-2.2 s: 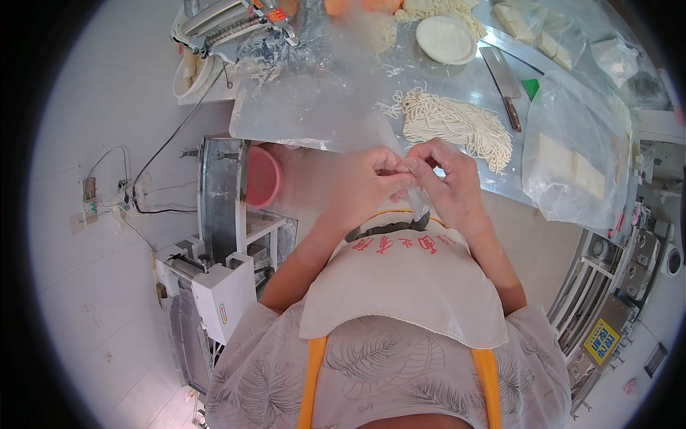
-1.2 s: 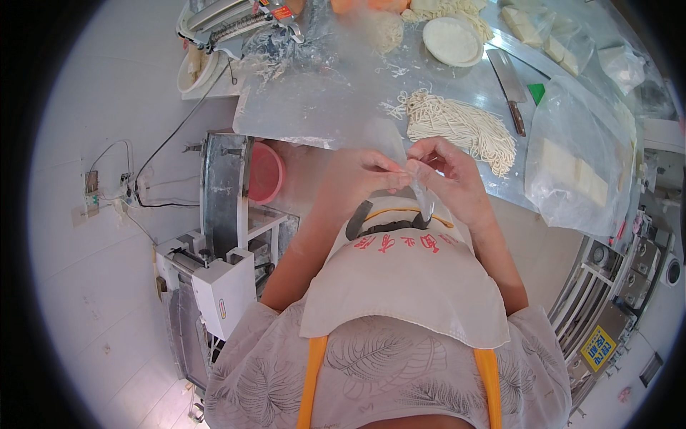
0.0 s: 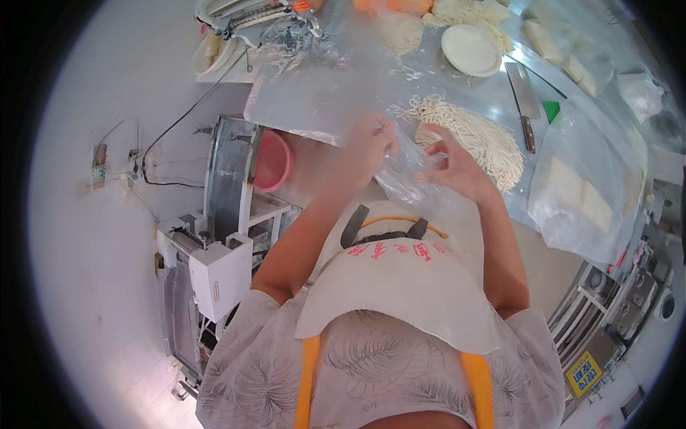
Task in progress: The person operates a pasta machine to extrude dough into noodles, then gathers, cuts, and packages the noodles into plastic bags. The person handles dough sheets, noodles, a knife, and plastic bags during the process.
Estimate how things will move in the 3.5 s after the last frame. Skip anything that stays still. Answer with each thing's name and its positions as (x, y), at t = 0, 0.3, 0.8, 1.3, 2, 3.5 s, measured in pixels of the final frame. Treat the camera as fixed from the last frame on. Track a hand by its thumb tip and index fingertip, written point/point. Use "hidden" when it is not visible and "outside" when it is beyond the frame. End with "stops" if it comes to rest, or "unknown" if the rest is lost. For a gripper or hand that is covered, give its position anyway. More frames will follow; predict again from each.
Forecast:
clear plastic bag: (407, 175) (395, 170) (341, 115) (338, 108) (339, 111) (349, 96)
left hand: (393, 130)/(389, 129) (356, 167)/(348, 164) (321, 104)/(318, 102) (323, 105)/(322, 106) (321, 98)/(317, 102) (429, 184)/(427, 185)
right hand: (425, 165)/(425, 141) (432, 159)/(436, 148) (375, 126)/(384, 131) (379, 108)/(379, 104) (350, 119)/(355, 99) (466, 135)/(464, 118)

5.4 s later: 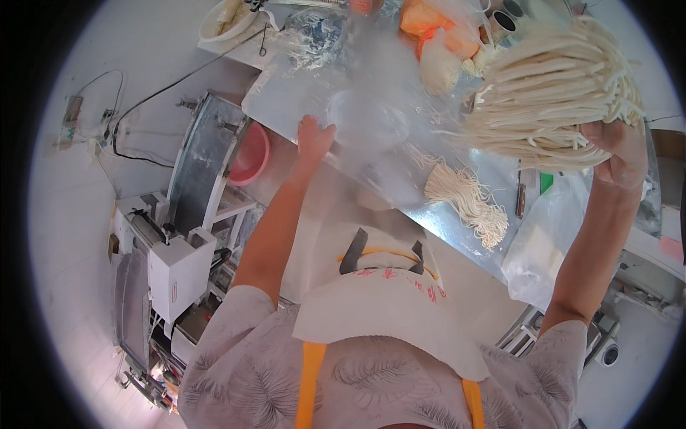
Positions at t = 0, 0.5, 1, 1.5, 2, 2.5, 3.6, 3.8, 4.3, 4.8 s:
clear plastic bag: (368, 118) (364, 142) (359, 125) (371, 133) (359, 120) (367, 129) (366, 126) (374, 128) (345, 126) (361, 107)
bunch of fresh noodles: (552, 97) (358, 119) (362, 122) (376, 132) (362, 120) (369, 131) (369, 127) (376, 131) (356, 132) (363, 114)
left hand: (332, 126)/(318, 121) (338, 113)/(338, 111) (337, 107)/(341, 98) (353, 133)/(351, 132) (334, 104)/(335, 110) (343, 109)/(347, 117) (330, 105)/(337, 109) (333, 120)/(338, 128) (317, 102)/(320, 106) (312, 83)/(319, 85)
right hand: (587, 129)/(570, 63) (364, 131)/(357, 109) (376, 132)/(386, 111) (364, 113)/(376, 104) (376, 94)/(373, 92) (370, 101)/(377, 103) (395, 118)/(402, 108) (410, 134)/(417, 130) (377, 115)/(374, 118) (431, 86)/(425, 88)

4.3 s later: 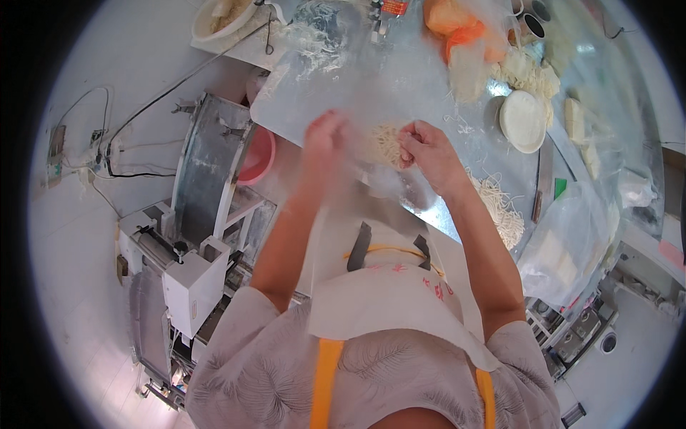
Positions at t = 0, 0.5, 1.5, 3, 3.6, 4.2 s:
clear plastic bag: (377, 145) (401, 131) stops
bunch of fresh noodles: (385, 146) (398, 133) (391, 130) stops
bunch of fresh noodles: (499, 212) (499, 212) (488, 204) (505, 215) stops
left hand: (345, 119)/(349, 123) (345, 102)/(352, 104) (357, 197)/(350, 188) (496, 244)/(494, 242) (504, 247)/(502, 244) (505, 248)/(503, 247)
right hand: (412, 133)/(408, 135) (479, 113)/(471, 113) (478, 204)/(486, 190) (617, 185)/(617, 186) (620, 197)/(619, 201) (625, 204)/(623, 205)

